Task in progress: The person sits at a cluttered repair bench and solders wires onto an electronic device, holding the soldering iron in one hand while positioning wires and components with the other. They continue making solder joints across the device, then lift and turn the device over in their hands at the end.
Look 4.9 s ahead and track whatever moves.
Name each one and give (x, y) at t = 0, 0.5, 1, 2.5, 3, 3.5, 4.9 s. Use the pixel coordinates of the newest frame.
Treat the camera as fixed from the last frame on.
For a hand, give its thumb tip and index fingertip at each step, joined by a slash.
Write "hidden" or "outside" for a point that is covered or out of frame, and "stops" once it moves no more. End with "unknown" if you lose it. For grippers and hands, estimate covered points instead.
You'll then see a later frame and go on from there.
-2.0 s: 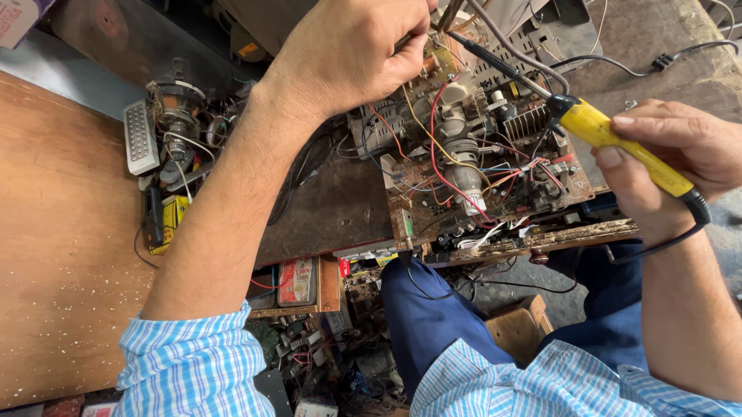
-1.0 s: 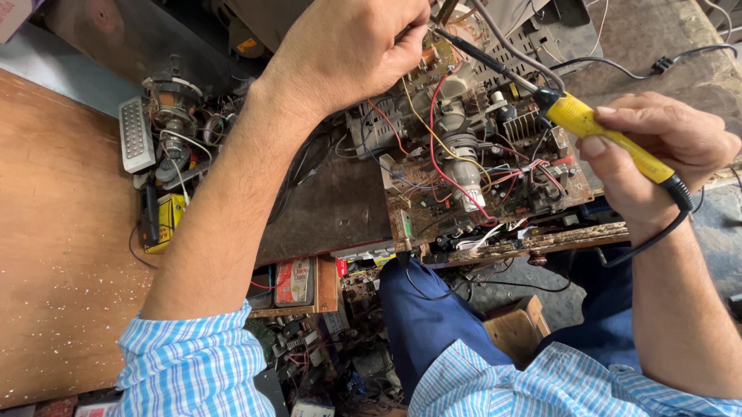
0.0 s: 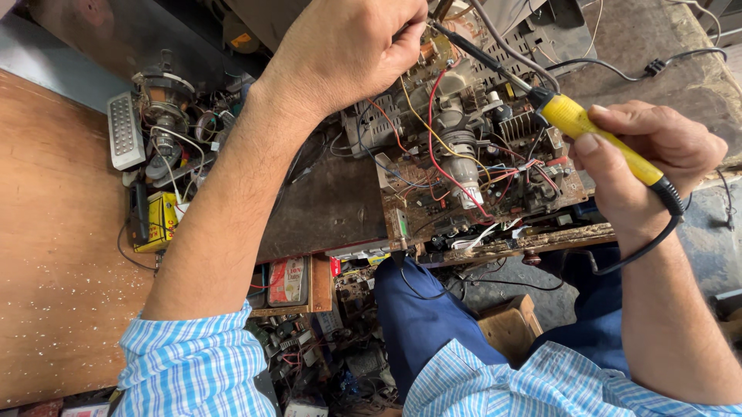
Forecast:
yellow soldering iron: (568, 117) (567, 125) (576, 127) outside (630, 327) hidden hidden
red and yellow wires: (431, 137) (434, 140) (435, 140) hidden hidden (433, 143) (426, 170)
right hand: (586, 131)/(592, 123) (583, 142)/(593, 131) (594, 149)/(602, 137) outside (611, 333)/(633, 328) (518, 236)/(528, 224) (577, 304)/(580, 291)

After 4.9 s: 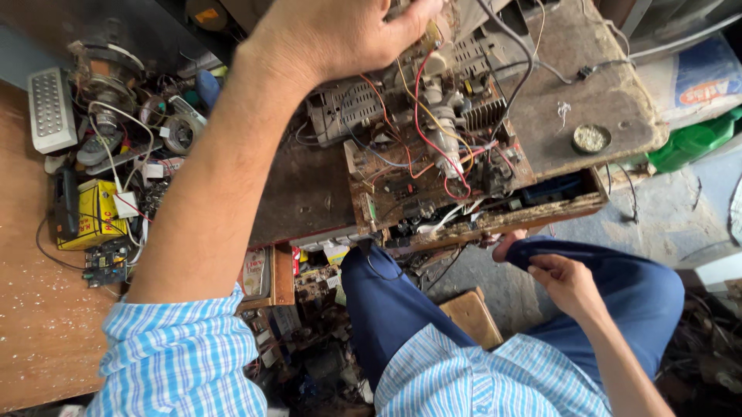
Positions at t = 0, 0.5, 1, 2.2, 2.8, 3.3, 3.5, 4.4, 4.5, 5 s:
red and yellow wires: (420, 110) (420, 110) (420, 110) (417, 105) (429, 82) (450, 122) (455, 105) (402, 168) stops
left hand: (419, 6)/(402, 7) (302, 178)/(295, 160) (178, 294)/(156, 272) (348, 113)/(298, 62) (324, 112)/(252, 74) (314, 111)/(271, 77) (277, 116)/(263, 100) (306, 105)/(301, 91) (301, 115)/(297, 107) (357, 262)/(367, 265)
right hand: (529, 267)/(531, 257) (595, 173)/(635, 133) (572, 126)/(600, 91) (459, 122)/(457, 98) (484, 77)/(479, 64) (495, 100)/(497, 95) (511, 108)/(511, 108) (591, 277)/(591, 260) (541, 277)/(540, 256) (436, 331)/(444, 256)

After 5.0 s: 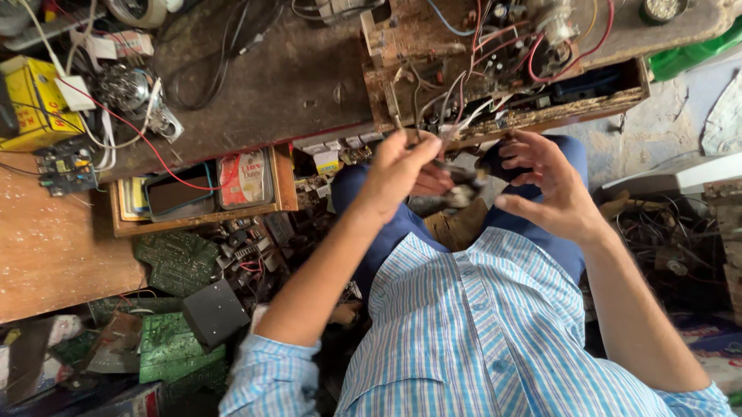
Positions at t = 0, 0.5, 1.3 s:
small wired circuit board with white socket: (461, 189) (533, 207) (358, 161)
left hand: (435, 142)/(438, 147) (485, 160)/(486, 157) (387, 164)/(347, 143)
right hand: (505, 203)/(517, 136) (517, 253)/(547, 159) (439, 186)/(437, 138)

